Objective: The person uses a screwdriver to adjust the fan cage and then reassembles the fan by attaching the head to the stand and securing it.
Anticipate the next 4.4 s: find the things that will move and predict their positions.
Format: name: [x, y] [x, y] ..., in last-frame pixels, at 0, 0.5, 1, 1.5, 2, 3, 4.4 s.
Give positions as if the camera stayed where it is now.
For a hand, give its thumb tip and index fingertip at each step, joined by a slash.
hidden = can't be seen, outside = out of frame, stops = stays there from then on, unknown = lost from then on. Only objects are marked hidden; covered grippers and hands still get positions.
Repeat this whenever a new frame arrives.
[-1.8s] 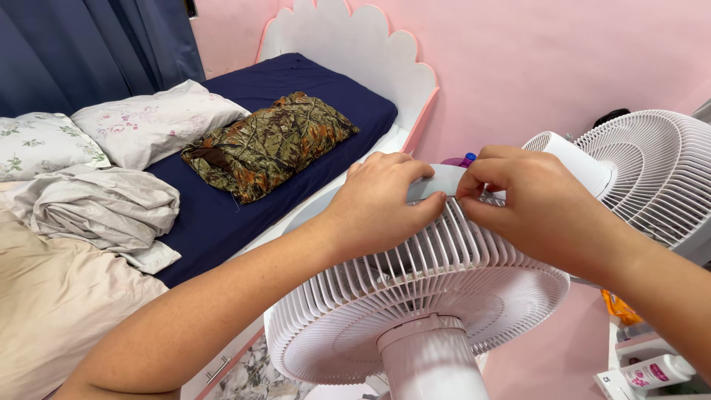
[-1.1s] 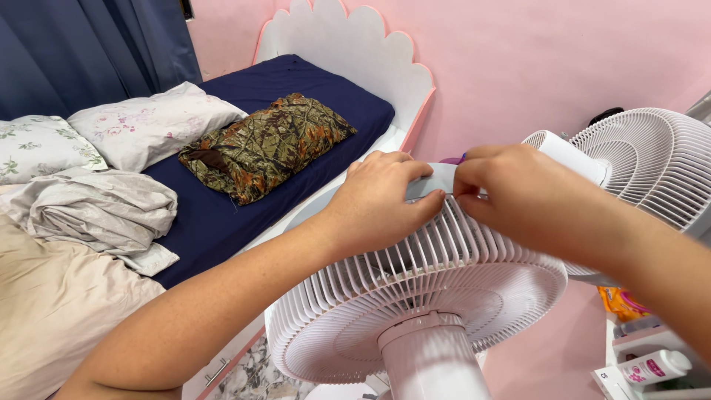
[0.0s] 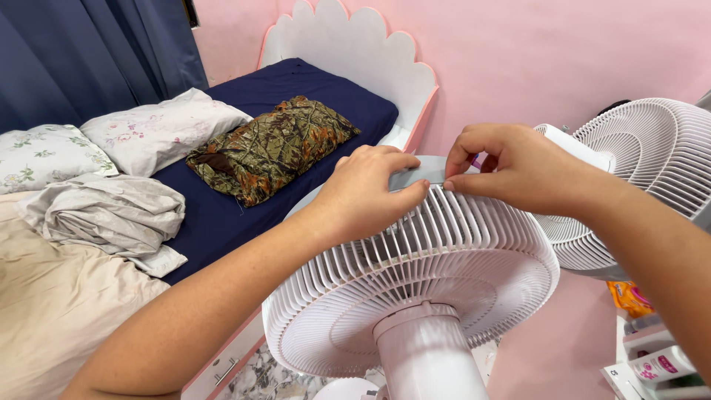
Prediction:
left hand: [423, 190]/[413, 169] [418, 171]/[408, 160] [297, 275]/[370, 189] outside/[517, 393] outside unknown
right hand: [451, 186]/[450, 180] [507, 163]/[475, 159] outside/[610, 203] outside outside unknown

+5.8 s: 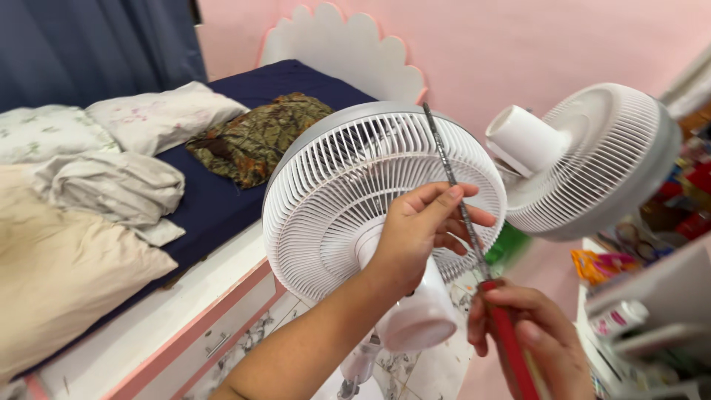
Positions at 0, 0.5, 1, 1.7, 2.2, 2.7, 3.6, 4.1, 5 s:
red-handled screwdriver: [484, 276] [482, 250] [493, 243] [495, 239] [479, 229] [469, 235] [479, 235] stops
left hand: [454, 187]/[476, 193] [443, 171]/[464, 177] [446, 168]/[467, 174] [458, 168]/[476, 170] [445, 160]/[464, 165] [444, 165]/[463, 168] [446, 164]/[464, 166] [449, 167]/[463, 171] [448, 168]/[461, 172]
right hand: [534, 329]/[497, 295] [558, 305]/[496, 277] [561, 304]/[510, 256] [492, 272]/[518, 244] [472, 258]/[509, 233] [460, 266]/[494, 241] [476, 267]/[512, 244] [476, 266]/[519, 243] [477, 267]/[520, 245]

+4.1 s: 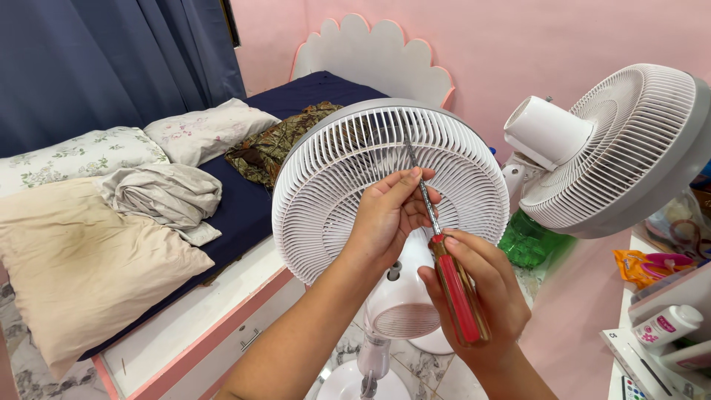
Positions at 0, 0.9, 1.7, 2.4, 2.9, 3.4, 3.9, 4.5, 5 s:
red-handled screwdriver: [437, 234] [438, 237] [439, 234] [435, 230] [434, 226] stops
left hand: [414, 172]/[431, 176] [413, 174]/[428, 177] [414, 168]/[430, 172] [412, 167]/[428, 173] [412, 165]/[426, 171] [410, 165]/[423, 173] [405, 162]/[417, 171] stops
right hand: [421, 264]/[454, 238] [423, 265]/[457, 241] [421, 263]/[458, 238] [417, 258]/[456, 235] [416, 255]/[454, 233] [412, 251]/[456, 237] [428, 274]/[433, 238] [417, 258]/[457, 240] [422, 263]/[444, 239]

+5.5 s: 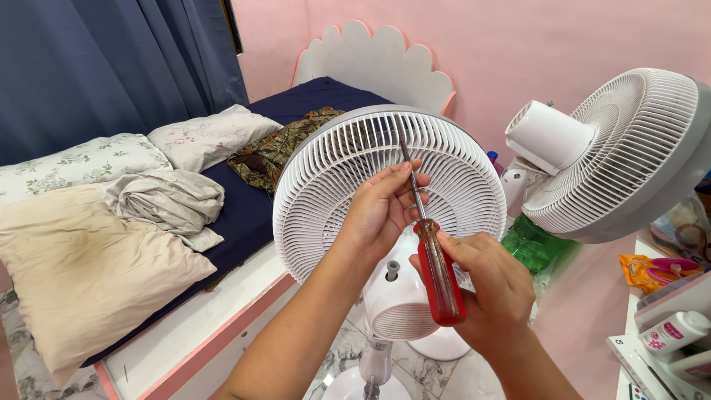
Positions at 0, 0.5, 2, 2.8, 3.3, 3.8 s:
right hand: [412, 261]/[446, 236] [417, 269]/[430, 243] [411, 255]/[453, 247] [417, 257]/[457, 250] [422, 264]/[433, 238] [416, 250]/[453, 242]

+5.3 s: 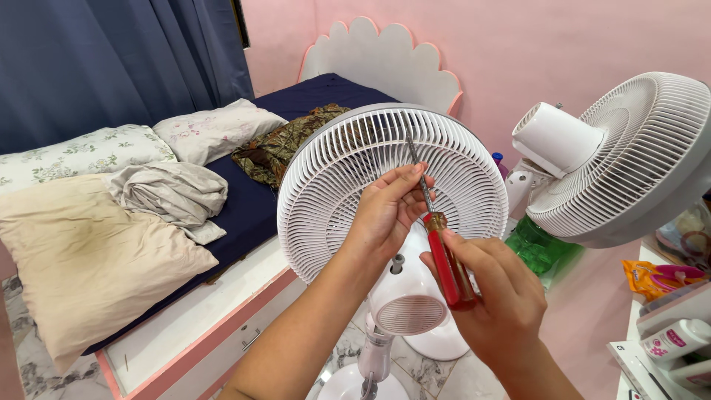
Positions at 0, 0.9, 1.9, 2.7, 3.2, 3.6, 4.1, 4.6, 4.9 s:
red-handled screwdriver: [432, 214] [425, 216] [426, 215] [434, 213] [427, 211] [436, 210] [449, 226] [446, 211] [436, 213]
left hand: [415, 169]/[424, 170] [407, 168]/[415, 169] [409, 165]/[415, 170] [415, 169]/[427, 167] [408, 166]/[421, 165] [428, 219]/[437, 218] [435, 225]/[446, 228] [399, 178]/[427, 187] [410, 158]/[433, 162]
right hand: [423, 255]/[451, 231] [425, 252]/[436, 223] [421, 255]/[432, 223] [416, 249]/[455, 213] [419, 249]/[444, 221] [423, 242]/[458, 229] [440, 251]/[470, 250] [436, 236]/[462, 233] [430, 242]/[457, 236]

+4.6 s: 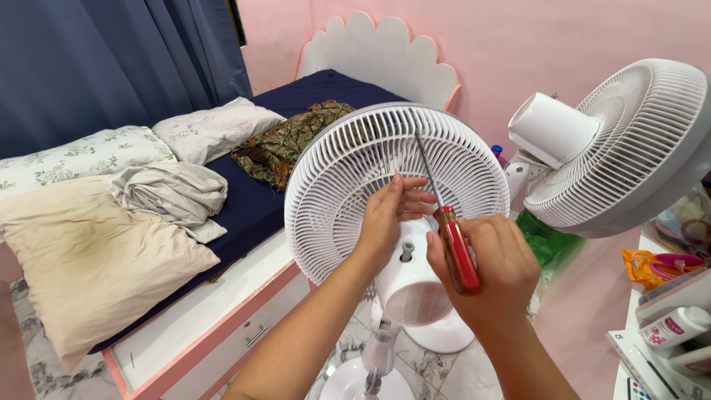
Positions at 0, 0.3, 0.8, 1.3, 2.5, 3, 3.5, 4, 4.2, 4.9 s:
red-handled screwdriver: [442, 208] [432, 210] [431, 210] [417, 203] [421, 213] [415, 211] [419, 211] stops
left hand: [396, 176]/[424, 184] [407, 155]/[429, 159] [406, 158]/[425, 156] [396, 154]/[411, 154] [400, 158]/[411, 160] [396, 155]/[409, 159] [396, 153]/[408, 160] [397, 151]/[411, 160] [398, 154]/[414, 155] [400, 153]/[407, 160]
right hand: [432, 234]/[458, 230] [426, 239]/[452, 233] [421, 239]/[452, 224] [420, 251]/[420, 217] [416, 254]/[426, 230] [399, 246]/[430, 227] [401, 253]/[445, 220] [411, 249]/[444, 229] [408, 247]/[446, 235] [411, 248]/[444, 222]

